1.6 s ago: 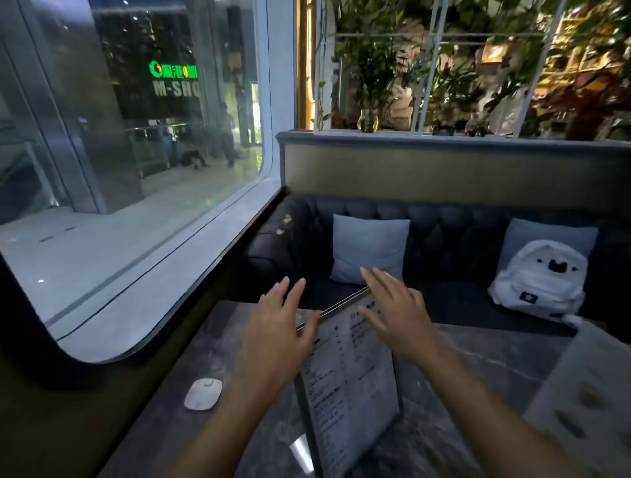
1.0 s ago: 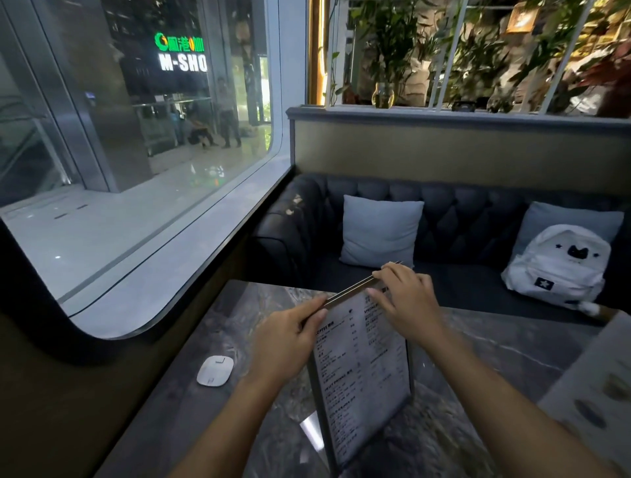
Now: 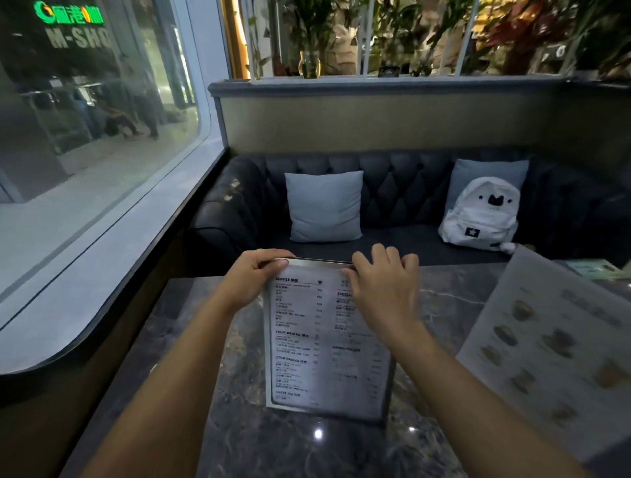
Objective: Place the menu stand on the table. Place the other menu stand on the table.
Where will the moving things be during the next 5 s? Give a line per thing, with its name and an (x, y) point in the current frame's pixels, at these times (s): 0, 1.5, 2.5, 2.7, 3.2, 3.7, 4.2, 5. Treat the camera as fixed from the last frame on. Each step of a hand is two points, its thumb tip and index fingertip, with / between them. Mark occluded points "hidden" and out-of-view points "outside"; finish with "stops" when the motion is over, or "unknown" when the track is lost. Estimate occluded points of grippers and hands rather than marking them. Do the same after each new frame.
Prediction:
metal-framed text menu stand: (327, 340) outside stops
clear acrylic menu stand with drink pictures: (552, 350) (552, 350) (556, 368) (552, 372) (541, 372) stops
left hand: (287, 263)/(298, 257) (493, 244)/(483, 227) outside/(599, 310) (622, 300)/(594, 300) (513, 301)/(521, 304) (526, 309)/(520, 322) (525, 309)/(523, 316) (348, 271)/(345, 272)
right hand: (352, 269)/(365, 274) (546, 274)/(558, 249) outside outside outside outside/(627, 342) outside/(625, 339) (467, 240)/(477, 226)

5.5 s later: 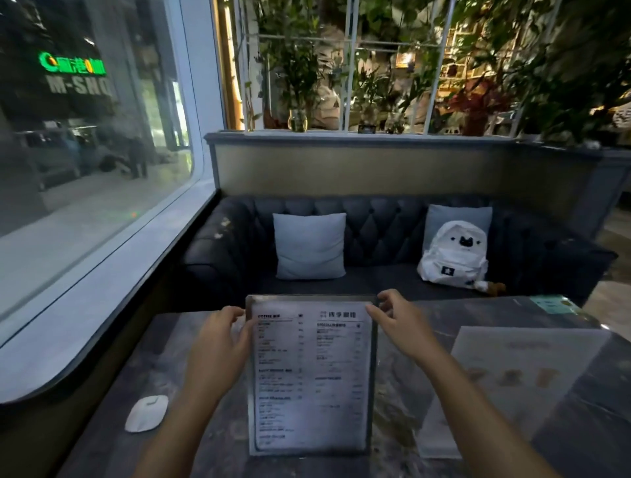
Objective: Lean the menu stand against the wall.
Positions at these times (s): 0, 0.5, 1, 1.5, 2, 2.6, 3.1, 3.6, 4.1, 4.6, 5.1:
metal-framed text menu stand: (311, 375) (300, 373) (286, 375) (97, 455) outside outside outside outside outside outside outside
left hand: (251, 316)/(247, 314) (257, 352)/(263, 357) (244, 365)/(250, 372) (63, 464)/(78, 466) outside outside outside outside outside outside outside
right hand: (364, 300)/(375, 294) (365, 345)/(359, 347) (358, 354)/(356, 355) (239, 359)/(233, 363) (74, 460)/(69, 458) outside outside outside outside outside outside

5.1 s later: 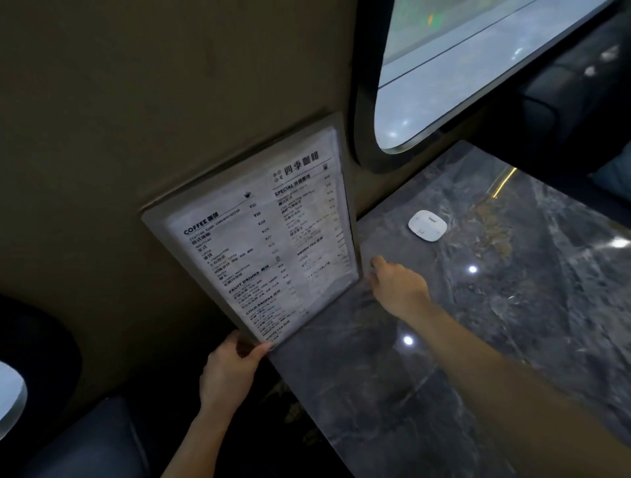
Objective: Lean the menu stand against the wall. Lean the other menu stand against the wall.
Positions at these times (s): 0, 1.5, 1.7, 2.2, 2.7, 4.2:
metal-framed text menu stand: (266, 241) hidden hidden hidden (260, 253) (260, 253)
clear acrylic menu stand with drink pictures: hidden outside outside outside outside (418, 164)
left hand: (268, 339)/(255, 338) outside outside outside outside (374, 191)/(369, 205)
right hand: (369, 270)/(376, 265) outside outside outside outside (464, 129)/(453, 139)

